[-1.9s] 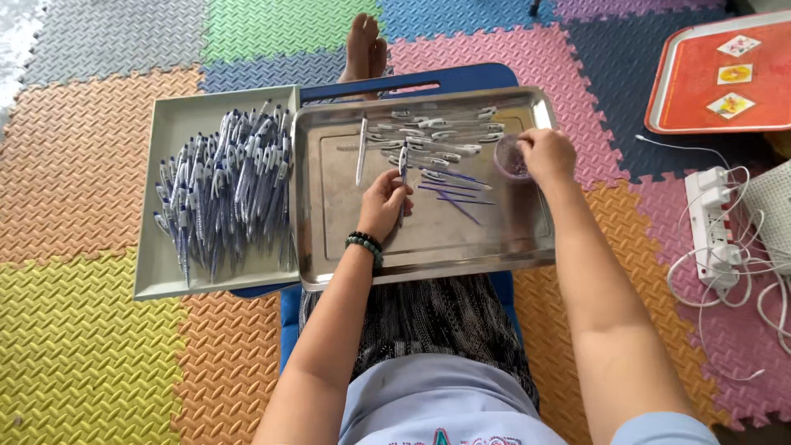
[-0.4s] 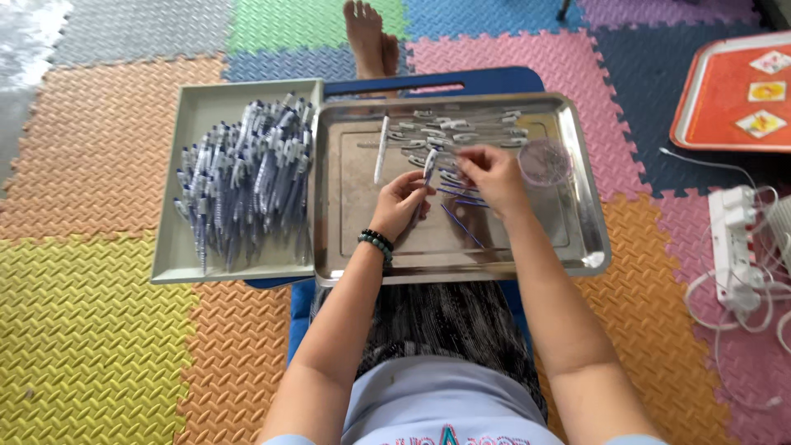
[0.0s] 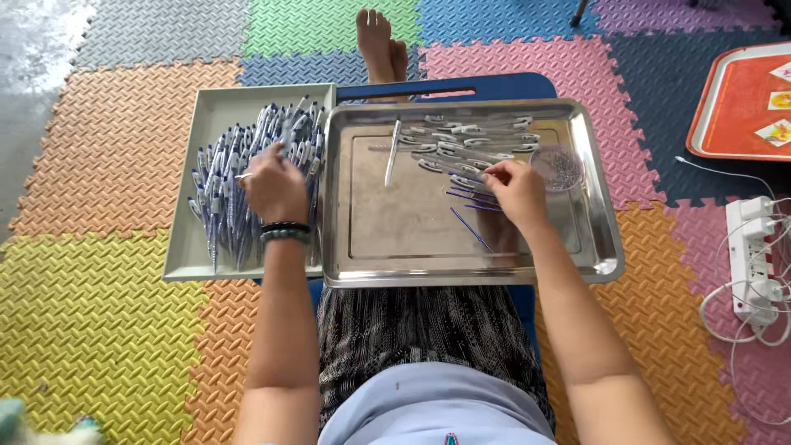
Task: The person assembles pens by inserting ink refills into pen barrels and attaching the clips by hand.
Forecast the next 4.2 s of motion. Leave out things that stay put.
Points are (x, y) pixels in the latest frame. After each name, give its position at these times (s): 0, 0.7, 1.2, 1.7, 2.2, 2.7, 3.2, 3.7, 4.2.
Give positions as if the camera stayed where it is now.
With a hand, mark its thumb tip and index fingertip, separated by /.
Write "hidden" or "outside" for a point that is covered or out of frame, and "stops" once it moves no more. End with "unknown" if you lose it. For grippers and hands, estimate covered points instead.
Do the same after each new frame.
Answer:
assembled blue and white pen: (284, 146) (268, 167) stops
clear pen barrel with white clip: (392, 152) (392, 152) (410, 172) (440, 191) (444, 190) (434, 178) (421, 178) (423, 182) (428, 191)
blue ink refill: (471, 230) (471, 230) (471, 230) (471, 230) (471, 230) (471, 230) (474, 227) (491, 194) (480, 149)
clear pen barrel with white and black clip: (482, 180) (480, 188) hidden hidden hidden (492, 196) (492, 196) hidden hidden
left hand: (286, 162)/(283, 149) (337, 155)/(317, 139) (424, 173)/(424, 154) (447, 194)/(449, 176) (446, 195)/(448, 177) (436, 193)/(435, 170) (424, 192)/(427, 170) (422, 192)/(428, 174) (426, 195)/(436, 179)
right hand: (483, 177)/(486, 171) (483, 189)/(485, 181) (482, 166)/(487, 160) (467, 150)/(474, 146) (461, 156)/(469, 153) (462, 220)/(461, 217) (469, 216)/(469, 208) (492, 180)/(493, 153) (507, 126)/(522, 106)

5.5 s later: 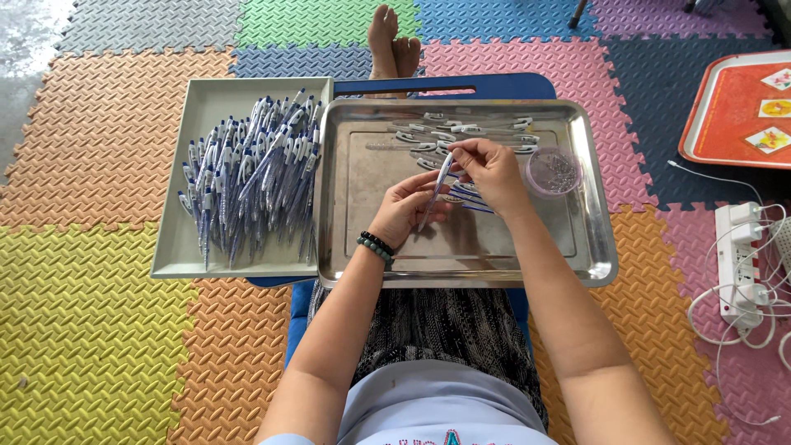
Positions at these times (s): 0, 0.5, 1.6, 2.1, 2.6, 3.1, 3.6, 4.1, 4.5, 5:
clear pen barrel with white clip: (435, 192) (431, 188) (422, 185) (414, 185) (411, 183) (411, 183) (408, 183) (427, 201) (414, 194) (432, 203)
bunch of blue ink refills: (468, 198) (468, 198) (468, 198) (469, 184) (463, 179) (471, 180) (471, 180) hidden hidden hidden
left hand: (433, 192)/(441, 172) (428, 190)/(433, 169) (419, 189)/(422, 167) (412, 185)/(414, 165) (410, 184)/(412, 163) (409, 184)/(412, 163) (407, 185)/(409, 166) (428, 199)/(429, 190) (414, 193)/(417, 184) (437, 197)/(434, 190)
right hand: (454, 149)/(451, 145) (446, 168)/(437, 144) (488, 193)/(490, 187) (484, 199)/(485, 191) (477, 195)/(479, 184) (480, 187)/(480, 174) (535, 113)/(524, 108) (555, 29)/(541, 25) outside (460, 127)/(460, 118)

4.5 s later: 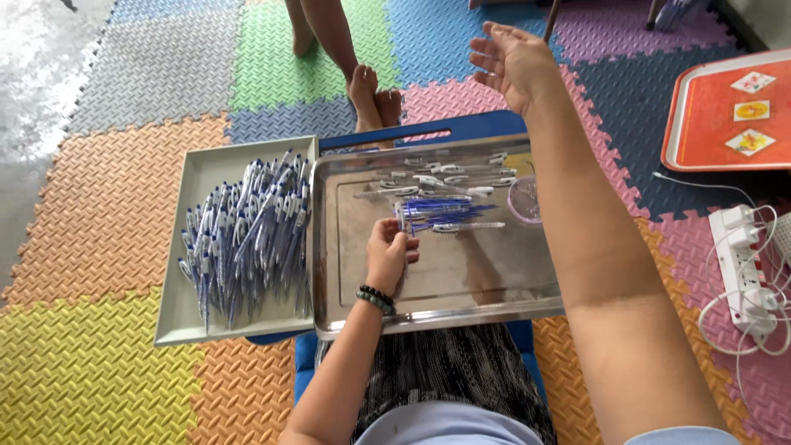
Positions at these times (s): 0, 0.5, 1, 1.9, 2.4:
clear pen barrel with white clip: (402, 235) (421, 242) (408, 229) stops
left hand: (402, 234)/(404, 225) (424, 236)/(421, 228) (410, 226)/(407, 216) stops
right hand: (496, 28)/(484, 28) (439, 168)/(437, 159) (439, 216)/(443, 208) (447, 189)/(446, 190) (494, 24)/(514, 12)

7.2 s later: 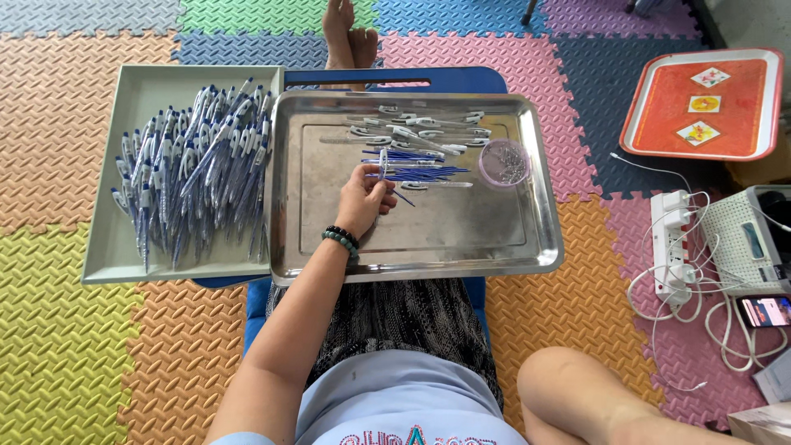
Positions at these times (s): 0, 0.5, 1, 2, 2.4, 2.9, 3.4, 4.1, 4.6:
clear pen barrel with white clip: (381, 183) (381, 182) (375, 185) (272, 146) (272, 147) (367, 176) (381, 187) (390, 199) (398, 210)
short blue pen plunger: hidden hidden hidden hidden hidden hidden (396, 195) (412, 193) (428, 158)
left hand: (382, 184)/(380, 171) (381, 182)/(379, 170) (374, 181)/(374, 168) (272, 143)/(263, 130) (276, 146)/(270, 135) (374, 173)/(369, 160) (387, 185)/(383, 170) (399, 200)/(398, 183) (405, 220)/(408, 202)

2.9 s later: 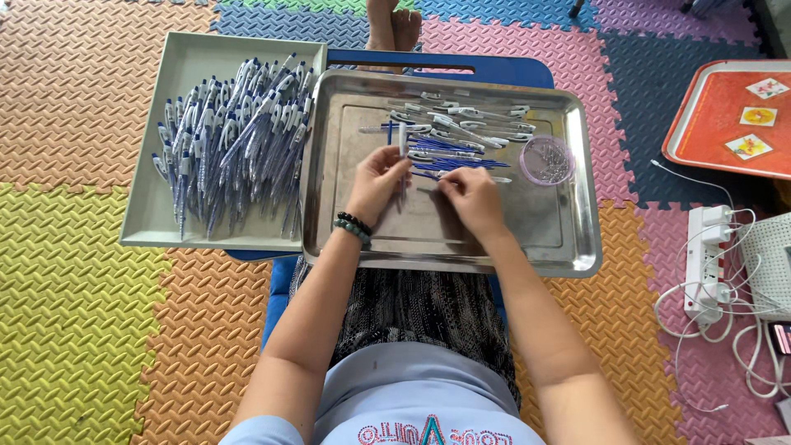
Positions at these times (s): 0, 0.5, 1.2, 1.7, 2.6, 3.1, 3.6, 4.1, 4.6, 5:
clear pen barrel with white clip: (402, 166) (415, 178) (423, 191) (431, 203) stops
short blue pen plunger: hidden (430, 187) (448, 187) (470, 152) (459, 161) (453, 167) hidden hidden hidden hidden
left hand: (409, 163)/(405, 150) (422, 177)/(418, 161) (433, 192)/(433, 175) (438, 213)/(442, 195) (435, 209)/(443, 191) (434, 204)/(440, 188) (431, 203)/(438, 185) (433, 204)/(438, 187) (430, 205)/(436, 188) (432, 207)/(438, 194)
right hand: (438, 185)/(442, 182) (434, 191)/(435, 187) (442, 179)/(450, 160) (470, 148)/(482, 134) (460, 155)/(463, 145) (458, 163)/(454, 158) (455, 164)/(450, 165) (456, 163)/(454, 168) (454, 166)/(451, 169) (456, 170)/(451, 166)

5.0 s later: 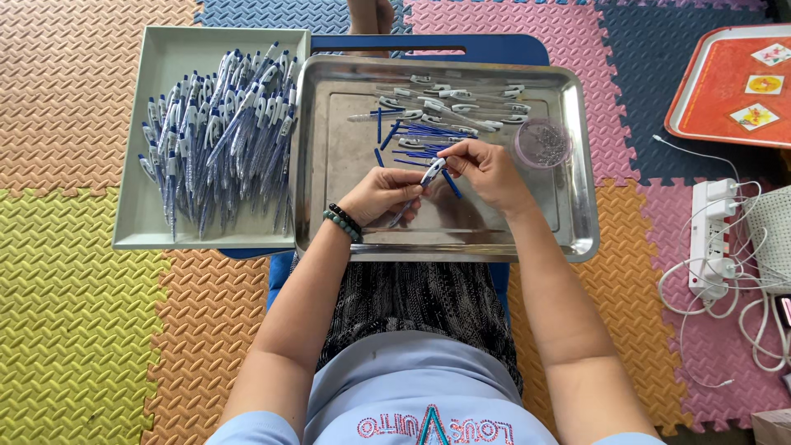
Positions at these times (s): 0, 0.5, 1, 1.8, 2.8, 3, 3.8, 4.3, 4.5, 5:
clear pen barrel with white clip: (418, 190) (416, 189) (279, 132) hidden hidden hidden hidden hidden hidden hidden
clear pen barrel with white clip: (382, 116) (382, 116) (382, 116) (384, 117) (354, 103) (372, 101) (432, 166) (434, 167) (432, 169) (408, 145)
left hand: (423, 197)/(430, 183) (424, 196)/(427, 180) (329, 127)/(327, 111) (349, 125)/(355, 119) (364, 135)/(355, 114) (381, 137)/(376, 124) (431, 183)/(433, 168) (431, 183)/(434, 169) (431, 183)/(433, 168) (414, 164)/(414, 151)
right hand: (447, 157)/(441, 154) (446, 152)/(443, 155) (459, 150)/(457, 139) (451, 178)/(452, 175) (536, 151)/(535, 146) (532, 146)/(535, 145) (478, 115)/(481, 113) (449, 129)/(452, 128) (446, 135)/(446, 131) (460, 138)/(461, 135)

